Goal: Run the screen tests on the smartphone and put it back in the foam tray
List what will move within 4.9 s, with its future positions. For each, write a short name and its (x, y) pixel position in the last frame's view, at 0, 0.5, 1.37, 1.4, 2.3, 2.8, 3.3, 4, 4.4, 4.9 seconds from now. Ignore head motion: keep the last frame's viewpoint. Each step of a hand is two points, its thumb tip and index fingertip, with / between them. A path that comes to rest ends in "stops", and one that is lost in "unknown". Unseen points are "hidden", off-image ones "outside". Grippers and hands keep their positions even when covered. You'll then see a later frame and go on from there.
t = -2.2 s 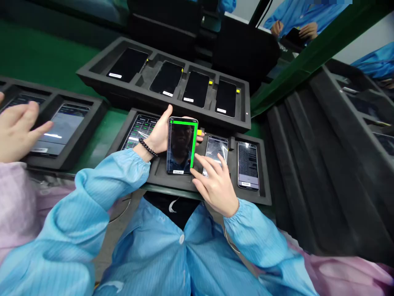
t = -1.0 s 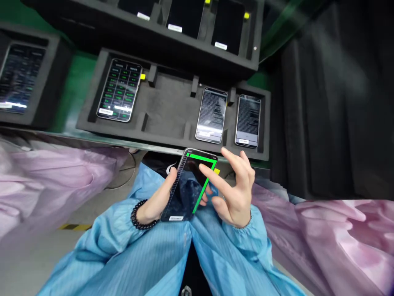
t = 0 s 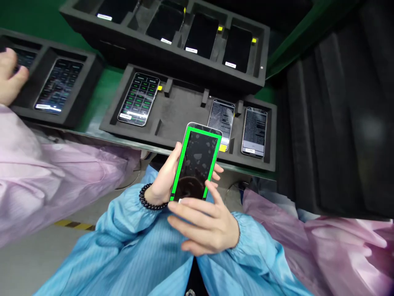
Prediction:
smartphone with silver frame: (196, 164) (194, 163) (184, 156) (184, 156) (186, 156) (192, 167) (190, 156) (184, 156) (182, 154) (189, 163)
clear screen film with yellow tab: (196, 164) (194, 163) (184, 156) (184, 156) (186, 156) (192, 167) (190, 156) (184, 156) (182, 154) (189, 163)
left hand: (180, 141)/(220, 159) (177, 140)/(216, 160) (166, 134)/(205, 145) (165, 134)/(205, 145) (169, 135)/(208, 150) (181, 147)/(206, 150) (175, 132)/(211, 151) (173, 133)/(204, 140) (169, 130)/(203, 147) (176, 138)/(207, 152)
right hand: (183, 252)/(168, 220) (183, 240)/(168, 207) (216, 225)/(199, 200) (217, 227)/(199, 203) (187, 238)/(169, 207) (228, 159)/(222, 134) (171, 234)/(165, 213) (202, 196)/(191, 176) (222, 205)/(200, 178) (236, 171)/(215, 148)

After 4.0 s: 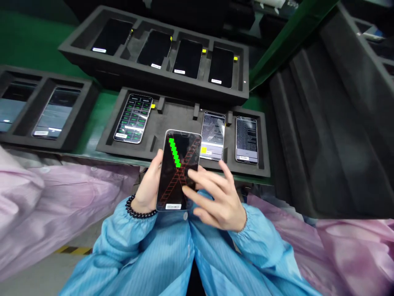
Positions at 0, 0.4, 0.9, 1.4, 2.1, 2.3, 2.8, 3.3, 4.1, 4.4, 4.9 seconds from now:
smartphone with silver frame: (179, 170) (175, 170) (183, 178) (181, 177) (181, 173) (177, 171) (177, 171) (177, 171) (183, 179) (186, 182) (187, 190)
clear screen film with yellow tab: (179, 170) (175, 170) (183, 178) (181, 177) (181, 173) (177, 171) (177, 171) (177, 171) (183, 179) (186, 182) (183, 196)
left hand: (166, 149)/(197, 153) (162, 148)/(195, 161) (169, 155)/(200, 165) (167, 152)/(203, 165) (164, 153)/(200, 162) (158, 151)/(196, 158) (159, 151)/(195, 156) (159, 150)/(196, 158) (168, 154)/(204, 168) (169, 160)/(196, 167) (168, 167)/(203, 181)
right hand: (197, 211)/(186, 190) (215, 220)/(195, 193) (225, 185)/(206, 163) (229, 191)/(222, 156) (190, 235)/(174, 208) (176, 240)/(162, 212) (178, 237)/(164, 212) (177, 238)/(163, 213) (212, 159)/(209, 154) (195, 179)/(199, 186) (212, 215)/(211, 209)

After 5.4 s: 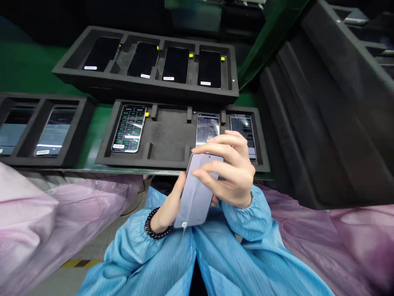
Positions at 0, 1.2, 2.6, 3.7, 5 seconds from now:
smartphone with silver frame: (198, 189) (195, 183) (191, 187) (190, 175) (185, 174)
clear screen film with yellow tab: (190, 186) (165, 153) (186, 164) (191, 174) (185, 174)
left hand: (184, 169)/(212, 184) (170, 160)/(203, 157) (165, 160)/(192, 161) (167, 157)/(195, 146) (159, 155)/(187, 147)
right hand: (195, 168)/(202, 178) (201, 153)/(191, 137) (198, 164)/(190, 137) (191, 206)/(184, 181) (194, 236)/(177, 214)

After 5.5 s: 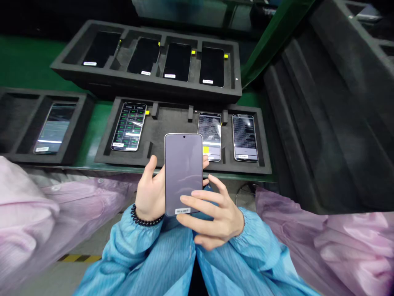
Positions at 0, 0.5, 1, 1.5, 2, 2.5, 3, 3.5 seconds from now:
smartphone with silver frame: (183, 174) (184, 175) (184, 176) (185, 177) (182, 177) (183, 178) (169, 161) (167, 130)
clear screen film with yellow tab: (183, 174) (184, 175) (184, 176) (185, 177) (182, 177) (183, 178) (169, 161) (167, 130)
left hand: (157, 153)/(192, 151) (157, 154)/(191, 153) (156, 154)/(195, 155) (156, 156)/(195, 151) (155, 157)/(192, 151) (158, 157)/(190, 144) (142, 139)/(171, 134) (160, 114)/(171, 114)
right hand: (197, 242)/(178, 218) (197, 244)/(179, 215) (190, 252)/(179, 221) unknown

